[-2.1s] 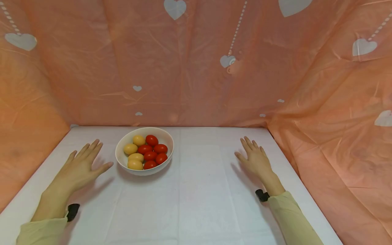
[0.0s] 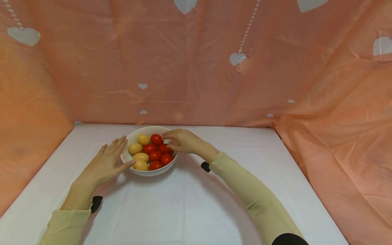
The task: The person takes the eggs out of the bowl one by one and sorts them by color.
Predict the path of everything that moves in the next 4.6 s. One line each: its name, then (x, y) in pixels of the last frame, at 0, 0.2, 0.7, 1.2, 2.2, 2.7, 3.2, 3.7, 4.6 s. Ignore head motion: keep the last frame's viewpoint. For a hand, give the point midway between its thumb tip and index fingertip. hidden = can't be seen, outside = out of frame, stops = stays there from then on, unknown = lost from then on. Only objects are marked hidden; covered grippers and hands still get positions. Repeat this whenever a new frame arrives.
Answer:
red egg: (165, 149) (165, 149) (165, 148) (165, 148) (164, 145) (169, 139) (182, 139) (192, 143) (196, 150)
right hand: (162, 143) (161, 147) (161, 151) (161, 152) (159, 147) (164, 140) (177, 139) (186, 143) (190, 150)

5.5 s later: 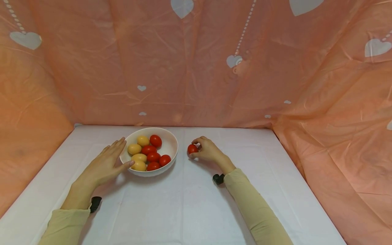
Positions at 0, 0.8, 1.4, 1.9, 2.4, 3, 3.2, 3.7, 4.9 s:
red egg: (192, 150) (180, 152) stops
right hand: (188, 150) (184, 141) (168, 136) (156, 138) (152, 143) (152, 144) (152, 145) (152, 144) (157, 137)

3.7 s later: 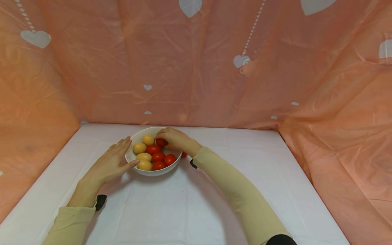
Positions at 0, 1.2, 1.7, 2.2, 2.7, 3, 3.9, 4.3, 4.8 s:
red egg: (161, 142) (165, 136) (176, 135) (189, 138) (196, 145) (196, 150) stops
right hand: (157, 144) (162, 137) (172, 134) (185, 138) (192, 145) (193, 149) (191, 151) (191, 149) (189, 139)

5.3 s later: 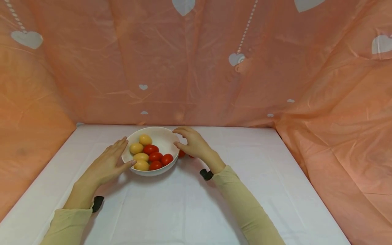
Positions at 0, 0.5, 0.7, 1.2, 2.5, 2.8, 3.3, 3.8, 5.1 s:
red egg: (151, 149) (151, 149) (151, 149) (150, 149) (153, 149) (154, 145) (157, 139) (167, 137) (202, 139)
right hand: (171, 138) (159, 143) (157, 145) (151, 148) (150, 150) (150, 146) (153, 141) (163, 138) (198, 139)

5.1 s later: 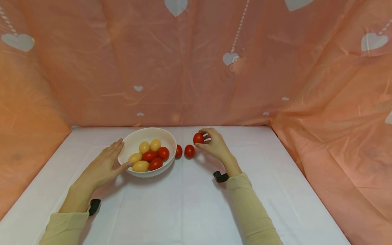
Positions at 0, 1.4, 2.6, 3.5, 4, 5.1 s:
red egg: (198, 139) (200, 151) (197, 151) stops
right hand: (195, 139) (196, 149) (187, 134) (157, 141) (157, 150) (158, 156)

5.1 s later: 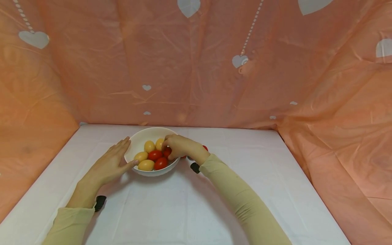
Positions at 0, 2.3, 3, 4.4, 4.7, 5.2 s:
red egg: (168, 152) (204, 141) (216, 147) (214, 154) (214, 154) hidden
right hand: (163, 156) (200, 143) (211, 147) (211, 142) (205, 137) (186, 137)

